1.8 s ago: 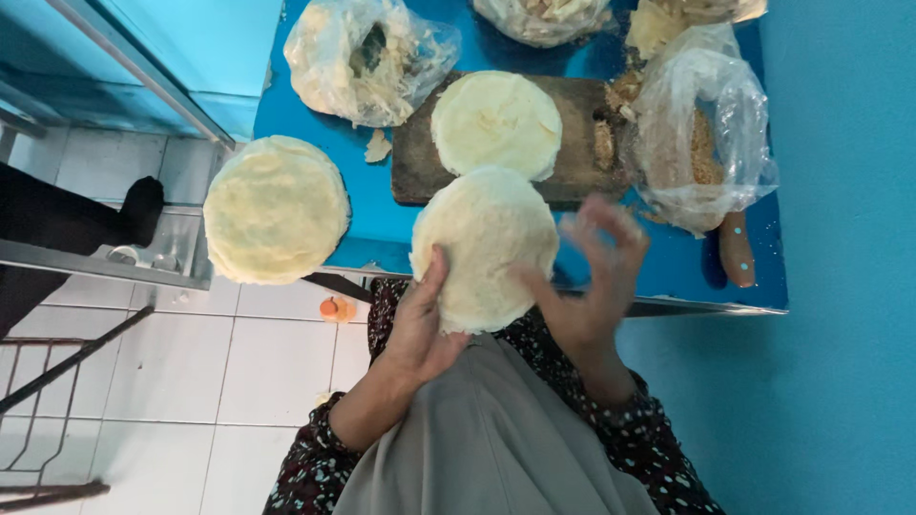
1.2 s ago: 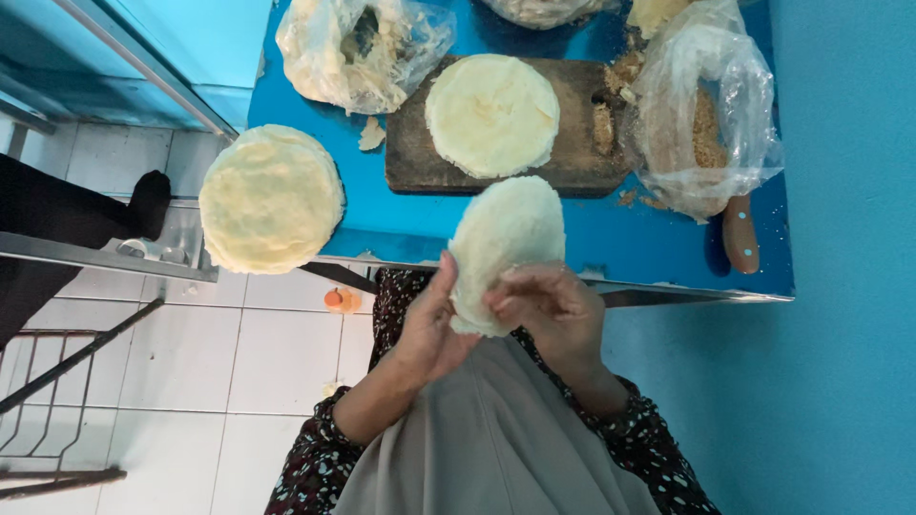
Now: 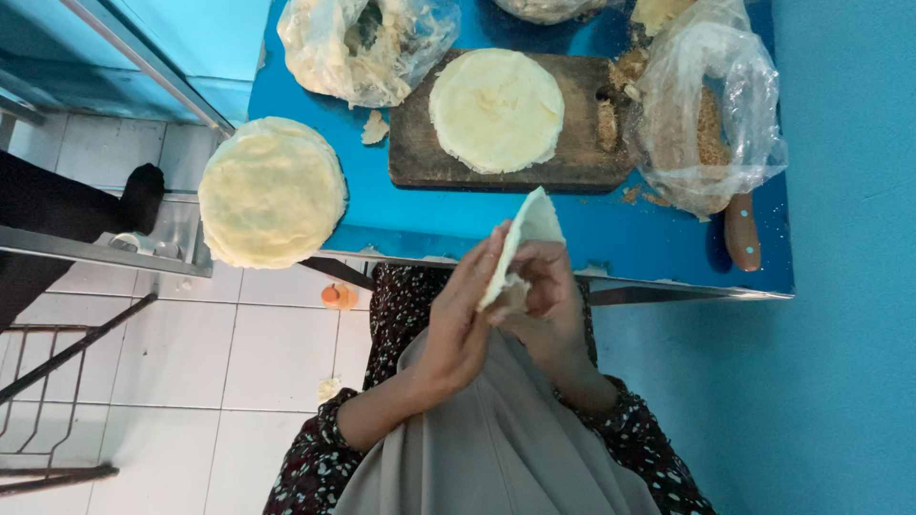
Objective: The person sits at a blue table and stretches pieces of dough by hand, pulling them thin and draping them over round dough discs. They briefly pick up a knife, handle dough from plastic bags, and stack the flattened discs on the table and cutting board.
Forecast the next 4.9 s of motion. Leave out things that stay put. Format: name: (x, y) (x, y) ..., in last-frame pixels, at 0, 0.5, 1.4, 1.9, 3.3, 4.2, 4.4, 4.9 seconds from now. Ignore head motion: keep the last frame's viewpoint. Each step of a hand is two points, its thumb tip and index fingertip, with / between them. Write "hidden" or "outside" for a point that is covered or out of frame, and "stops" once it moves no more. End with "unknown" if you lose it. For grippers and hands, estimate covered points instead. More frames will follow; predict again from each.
thin stack of round dough wrappers: (521, 249) (511, 267) (497, 283) (502, 286) (482, 289) (480, 293) (456, 293) (481, 311)
left hand: (493, 291)/(496, 234) (475, 281)/(492, 253) (493, 306)/(488, 266) (474, 299)/(484, 282) (477, 306)/(475, 280) (452, 312)/(458, 288) (432, 307)/(442, 285) (468, 339)/(470, 300)
right hand: (505, 299)/(525, 256) (512, 296)/(538, 261) (500, 301)/(513, 291) (502, 299)/(532, 274) (496, 301)/(511, 288) (492, 304)/(507, 271) stops

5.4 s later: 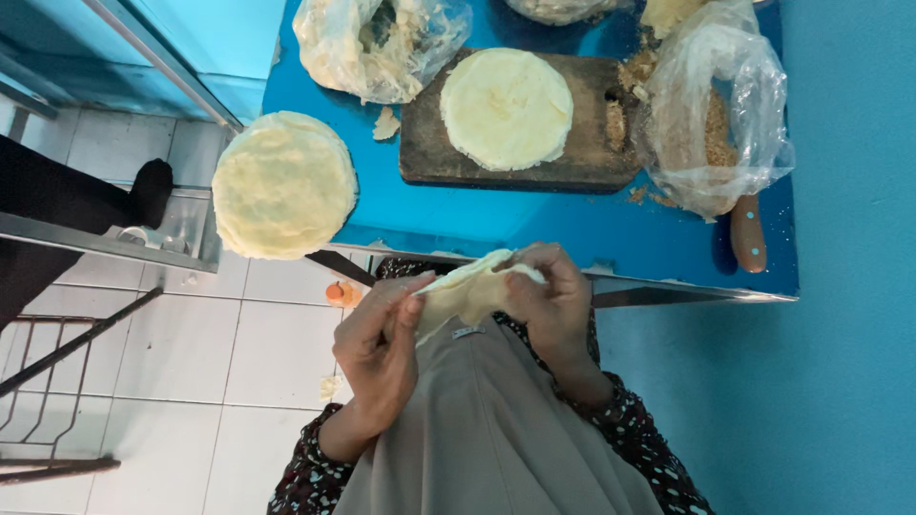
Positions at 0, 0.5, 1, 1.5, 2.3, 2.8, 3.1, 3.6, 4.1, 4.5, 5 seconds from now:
thin stack of round dough wrappers: (458, 293) (426, 296) (393, 281) (314, 268) (301, 284) (299, 289) (301, 291) (307, 294) stops
single thin dough wrapper: (518, 282) (503, 291) (508, 273) (597, 228) (510, 95) (507, 115) (515, 119) (522, 116) (509, 111) (508, 105) (515, 121)
left hand: (419, 297)/(426, 277) (375, 291)/(387, 272) (320, 262)/(337, 253) (242, 264)/(261, 259) (227, 283)/(245, 282) (222, 287)/(242, 288) (225, 292)/(245, 291) (234, 295)/(252, 287) (237, 296)/(252, 283) stops
right hand: (505, 283)/(514, 268) (529, 282)/(524, 265) (528, 274)/(528, 243) (624, 211)/(619, 176) (551, 66)/(537, 45) (558, 92)/(554, 60) (562, 92)/(560, 63) (564, 82)/(556, 50) (533, 138)/(535, 111) (518, 153)/(523, 140) (516, 73)/(513, 49)

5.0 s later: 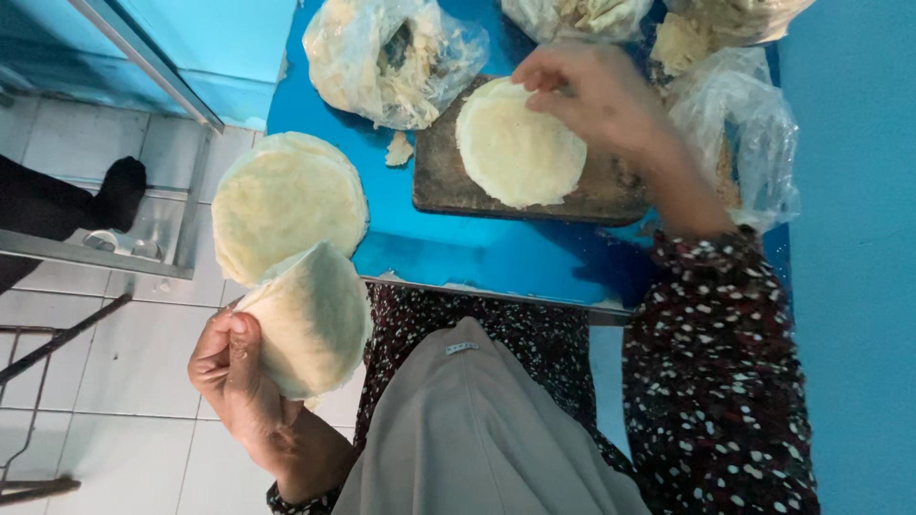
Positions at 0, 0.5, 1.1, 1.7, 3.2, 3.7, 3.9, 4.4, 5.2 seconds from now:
thin stack of round dough wrappers: (308, 319) (312, 325) (328, 329) (334, 330) (499, 269) (475, 256) (477, 258) (488, 260) (496, 258)
left hand: (236, 319)/(252, 304) (240, 321)/(254, 307) (261, 326)/(273, 311) (267, 325)/(278, 313) (421, 247)/(471, 211) (444, 273)/(461, 230) (421, 279)/(459, 246) (414, 281)/(470, 237) (494, 321)/(466, 227)
right hand: (526, 99)/(524, 75) (510, 116)/(520, 95) (511, 130)/(519, 108) (511, 103)/(509, 72) (507, 296)/(521, 278) (499, 332)/(496, 295) (474, 352)/(487, 313) (470, 345)/(484, 315) (490, 315)/(490, 305)

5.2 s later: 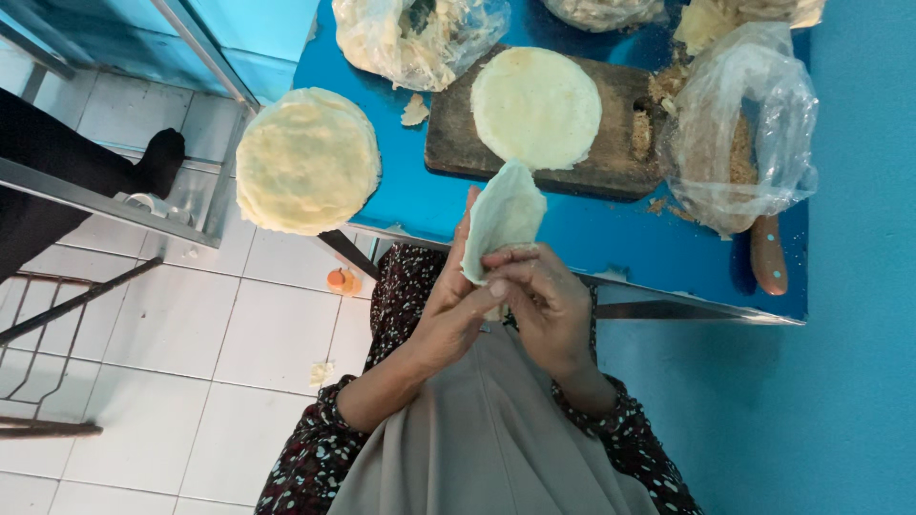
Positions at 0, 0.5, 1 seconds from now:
left hand: (494, 285)/(476, 196) (494, 279)/(448, 216) (477, 267)/(479, 262)
right hand: (492, 283)/(493, 273) (511, 258)/(507, 256) (505, 261)/(500, 259)

